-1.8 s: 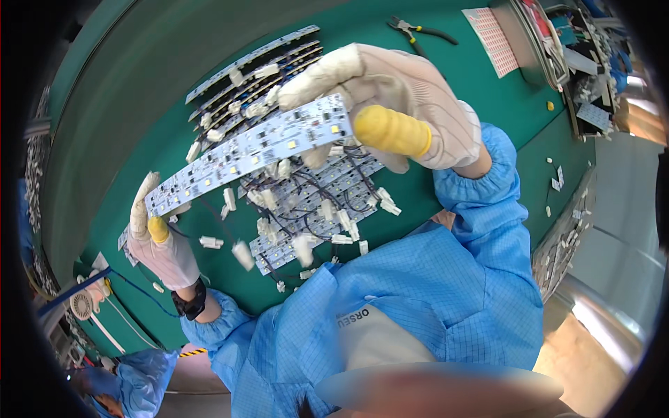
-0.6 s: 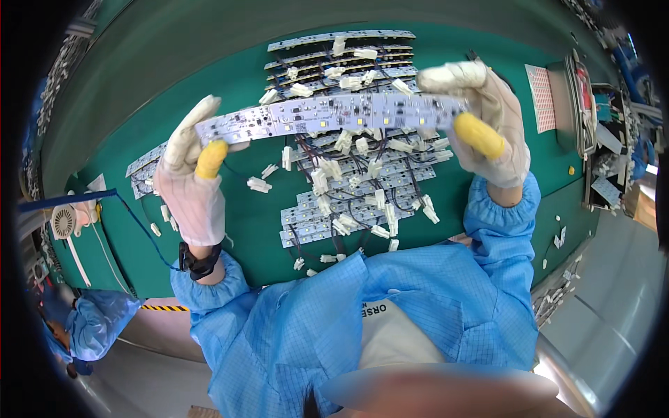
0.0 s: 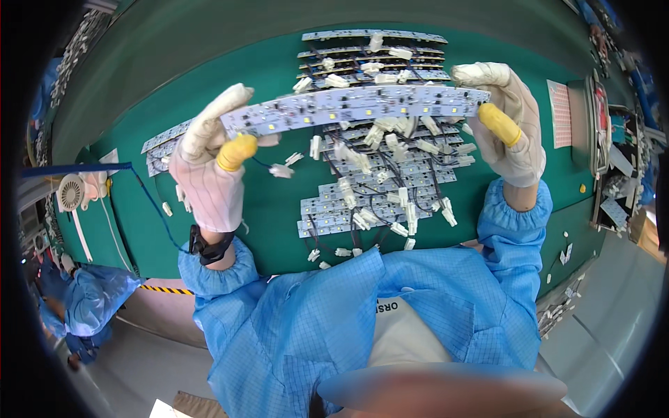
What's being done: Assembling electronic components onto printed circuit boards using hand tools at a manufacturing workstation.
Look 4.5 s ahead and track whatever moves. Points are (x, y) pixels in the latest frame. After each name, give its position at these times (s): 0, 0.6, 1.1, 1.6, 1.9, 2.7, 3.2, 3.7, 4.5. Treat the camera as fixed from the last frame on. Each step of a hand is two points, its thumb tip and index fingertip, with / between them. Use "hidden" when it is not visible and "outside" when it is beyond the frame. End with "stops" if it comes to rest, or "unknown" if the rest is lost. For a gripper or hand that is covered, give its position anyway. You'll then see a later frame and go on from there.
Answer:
long white LED circuit board: (355, 103) (359, 89) (362, 109) (353, 88) (173, 111) (175, 122) stops
left hand: (252, 137)/(235, 91) (247, 139)/(246, 101) (247, 104)/(260, 86) (235, 105)/(245, 75) (134, 119)/(140, 109) (90, 320)/(74, 302) (91, 309)/(74, 294) (91, 309)/(72, 286) (98, 299)/(83, 271)
right hand: (501, 122)/(461, 70) (500, 89)/(455, 61) (470, 123)/(455, 102) (472, 112)/(451, 57) (495, 124)/(451, 49) (512, 103)/(459, 38) (508, 98)/(459, 43) (504, 98)/(458, 46) (501, 97)/(456, 46)

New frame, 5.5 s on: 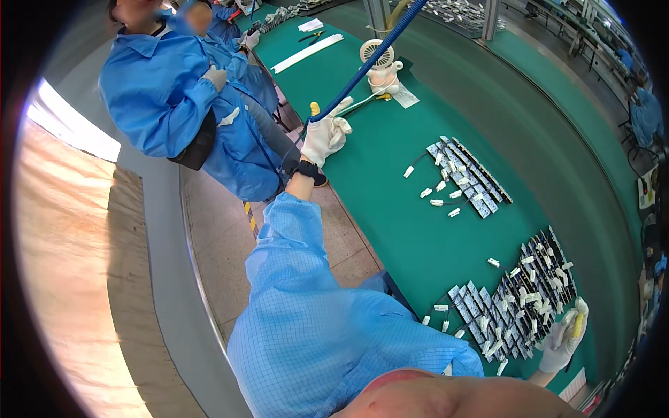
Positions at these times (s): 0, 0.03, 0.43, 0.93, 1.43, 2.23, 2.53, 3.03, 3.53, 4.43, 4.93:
left hand: (312, 103)/(349, 102) (313, 103)/(349, 102) (324, 106)/(356, 108) (326, 110)/(355, 112) (327, 110)/(355, 112) (347, 117)/(364, 126) (345, 117)/(363, 127) (341, 118)/(364, 126) (346, 116)/(364, 126) stops
right hand: (578, 333)/(580, 300) (578, 334)/(580, 299) (579, 326)/(581, 299) (577, 329)/(580, 301) (578, 329)/(581, 299) (576, 325)/(579, 299) (576, 329)/(579, 300) (575, 327)/(579, 300) (566, 323)/(579, 300) (578, 325)/(579, 298) (575, 322)/(579, 297)

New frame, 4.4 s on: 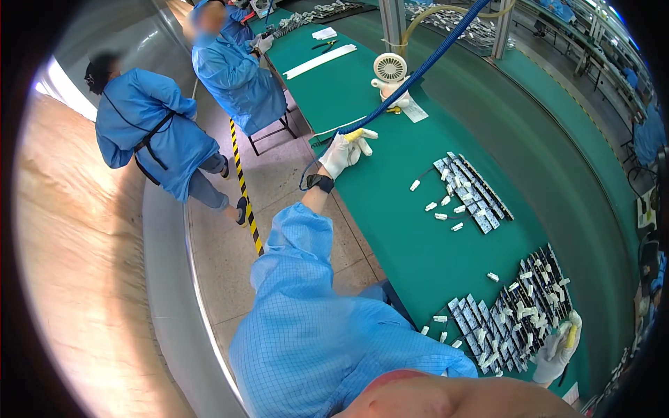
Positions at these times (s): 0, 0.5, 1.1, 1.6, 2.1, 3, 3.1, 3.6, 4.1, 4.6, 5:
left hand: (357, 128)/(373, 136) (356, 128)/(373, 138) (357, 129)/(373, 137) (358, 127)/(374, 137) (356, 135)/(373, 145) (456, 172)/(468, 192) (499, 189)/(512, 208) (553, 289)/(556, 284) (483, 222)/(504, 196) (520, 261)/(539, 229) (506, 330)/(527, 304)
right hand: (573, 338)/(575, 313) (570, 336)/(574, 312) (570, 337)/(574, 313) (549, 340)/(574, 316) (567, 335)/(570, 310) (566, 349)/(575, 327) (564, 343)/(567, 323) (524, 350)/(543, 336) (574, 316)/(583, 302) (565, 293)/(568, 282) (556, 304)/(557, 293)

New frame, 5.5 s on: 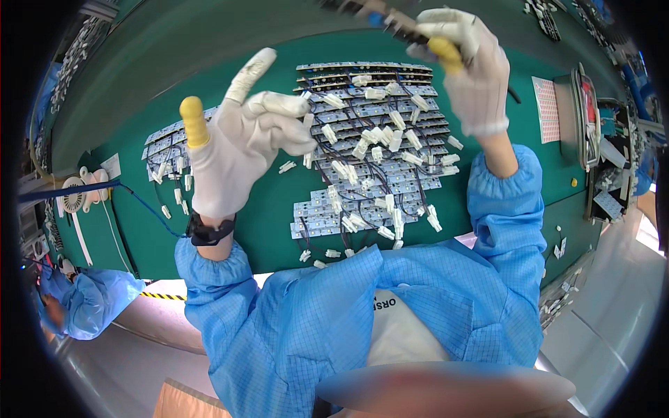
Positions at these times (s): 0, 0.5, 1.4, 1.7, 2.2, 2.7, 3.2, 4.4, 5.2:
long white LED circuit board: (382, 18) (342, 113) (348, 111) (342, 116) (344, 120) (345, 122) (344, 119) (360, 120) (350, 112)
left hand: (194, 105)/(273, 60) (281, 146)/(284, 107) (277, 176)/(262, 112) (281, 177)/(264, 114) (279, 180)/(261, 119) (266, 185)/(250, 116) (259, 175)/(253, 118) (234, 153)/(215, 109) (218, 130)/(215, 93)
right hand: (430, 49)/(423, 34) (423, 92)/(413, 71) (489, 102)/(455, 67) (484, 91)/(459, 65) (495, 113)/(461, 69) (485, 103)/(460, 75) (481, 98)/(452, 77) (468, 125)/(453, 83) (459, 139)/(446, 92)

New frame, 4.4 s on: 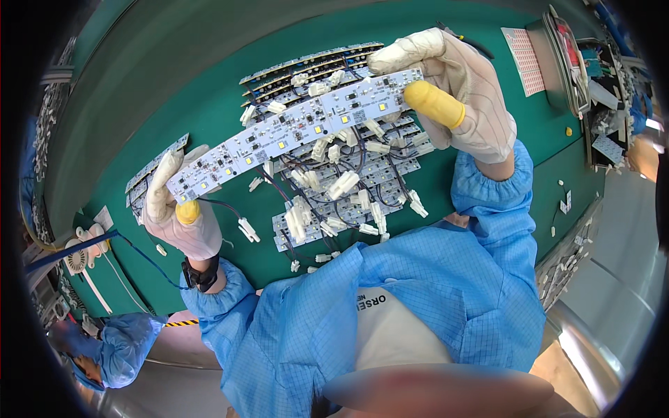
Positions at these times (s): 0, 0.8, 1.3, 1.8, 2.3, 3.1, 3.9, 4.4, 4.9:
long white LED circuit board: (292, 129) (287, 120) (291, 119) (269, 131) (274, 115) (271, 131) (274, 123) (270, 125) (293, 105)
left hand: (188, 194)/(167, 152) (170, 175)/(166, 134) (164, 180)/(157, 138) (205, 211)/(173, 152) (184, 167)/(178, 130) (209, 209)/(182, 147) (217, 184)/(182, 152) (194, 195)/(179, 141) (180, 156)/(180, 119)
right hand: (415, 99)/(388, 55) (403, 121)/(379, 68) (456, 129)/(373, 50) (415, 74)/(373, 42) (419, 99)/(379, 45) (430, 80)/(378, 42) (408, 78)/(380, 49) (434, 83)/(385, 44) (413, 101)/(375, 58)

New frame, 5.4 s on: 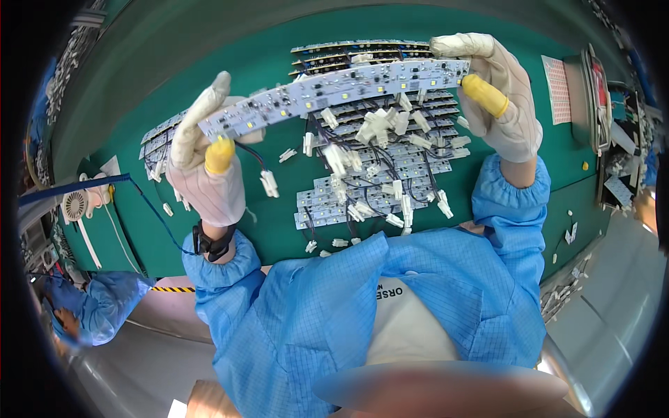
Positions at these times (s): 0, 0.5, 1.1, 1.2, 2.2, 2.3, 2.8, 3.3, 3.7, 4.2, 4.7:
long white LED circuit board: (334, 89) (339, 75) (350, 86) (352, 85) hidden hidden hidden hidden hidden hidden hidden
small stack of wired LED boards: (158, 154) (158, 154) (158, 154) (158, 154) (175, 111) (144, 74) (128, 23) stops
single narrow circuit board: hidden hidden hidden hidden hidden hidden hidden outside outside (364, 40) (195, 34)
left hand: (226, 139)/(214, 81) (229, 124)/(242, 95) (224, 113)/(242, 89) (230, 109)/(249, 85) (167, 147)/(153, 122) (147, 96)/(129, 93) (343, 57)/(353, 13) (386, 140)/(388, 73) (292, 1)/outside (324, 24)/(362, 15) (206, 41)/(217, 24)
right hand: (489, 105)/(445, 37) (483, 58)/(441, 38) (446, 95)/(442, 46) (451, 95)/(444, 46) (463, 79)/(430, 40) (452, 81)/(418, 42) outside outside outside outside (397, 24)/outside

